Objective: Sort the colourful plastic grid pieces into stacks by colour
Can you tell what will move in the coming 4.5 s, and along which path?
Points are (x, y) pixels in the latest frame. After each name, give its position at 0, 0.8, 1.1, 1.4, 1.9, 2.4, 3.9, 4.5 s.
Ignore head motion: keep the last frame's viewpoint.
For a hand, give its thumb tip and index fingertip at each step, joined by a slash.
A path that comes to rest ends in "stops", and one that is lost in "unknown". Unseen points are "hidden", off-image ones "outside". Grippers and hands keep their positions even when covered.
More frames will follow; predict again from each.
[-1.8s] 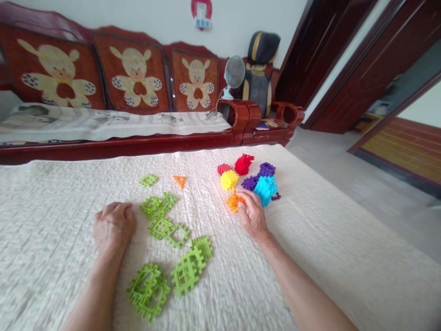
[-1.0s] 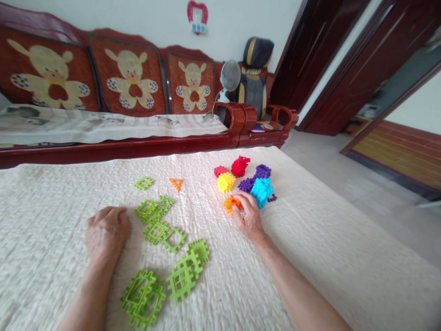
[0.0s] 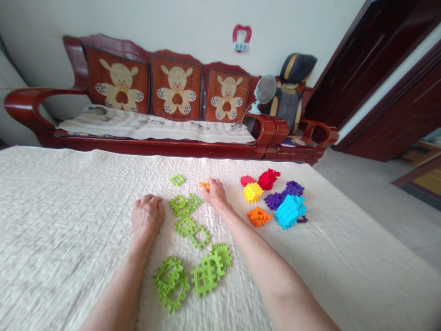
orange triangular grid piece: (205, 186) (252, 238) (252, 241) (260, 214) stops
green triangular grid piece: (195, 201) (195, 201) (195, 201) (195, 201) (195, 201) (195, 201) (194, 200) (209, 197)
right hand: (204, 188)/(205, 183) (260, 245)/(255, 233) (264, 245)/(256, 241) (269, 217)/(263, 215) (272, 216)/(263, 212) (271, 217)/(264, 212) (195, 209)/(193, 204) (213, 190)/(209, 191)

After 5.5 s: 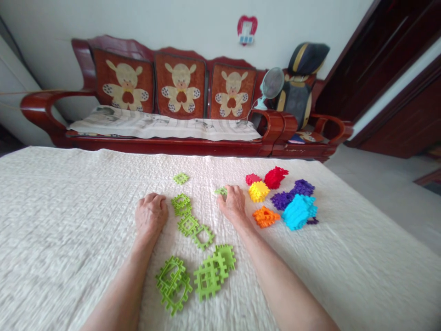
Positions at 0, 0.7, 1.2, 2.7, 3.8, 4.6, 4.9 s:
green triangular grid piece: (221, 192) (204, 202) stops
green square lattice piece: (181, 178) (181, 178) (181, 179) (229, 190) (234, 192) stops
green square piece with round hole: (181, 201) (181, 201) (181, 201) (181, 201) (181, 200) (207, 191) (208, 191)
right hand: (222, 195)/(224, 188) (211, 200)/(210, 197) (186, 185)/(186, 177) (227, 193)/(230, 188) (188, 202)/(181, 200) (212, 187)/(207, 174) (206, 194)/(206, 182)

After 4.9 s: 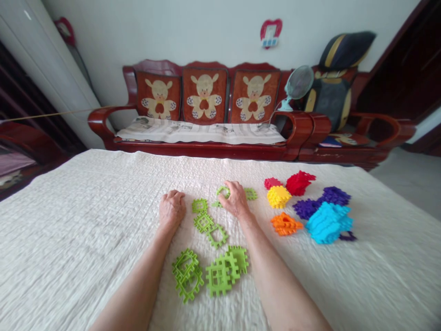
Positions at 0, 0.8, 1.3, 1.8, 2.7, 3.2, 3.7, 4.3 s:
orange triangular grid piece: (287, 222) (287, 222) (287, 222) (287, 222) (287, 222) (281, 218) (277, 220) (279, 221)
green square piece with round hole: (224, 192) (225, 192) (223, 190) (221, 189) (246, 190) (250, 193) stops
left hand: (180, 197)/(184, 196) (188, 182)/(191, 181) (186, 187)/(190, 187) (170, 206)/(165, 206) stops
right hand: (222, 194)/(222, 183) (227, 189)/(230, 185) (216, 192)/(226, 187) (216, 192)/(225, 187) (247, 194)/(248, 188) (284, 223)/(279, 209) (271, 223)/(275, 210) (274, 223)/(280, 211)

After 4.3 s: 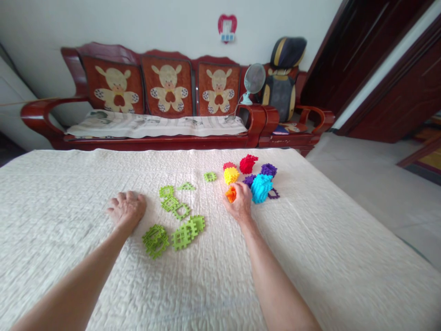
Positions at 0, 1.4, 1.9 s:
left hand: (140, 195)/(136, 197) (173, 190)/(174, 187) (159, 185)/(162, 183)
right hand: (227, 194)/(231, 185) (228, 209)/(227, 213) (228, 210)/(226, 213)

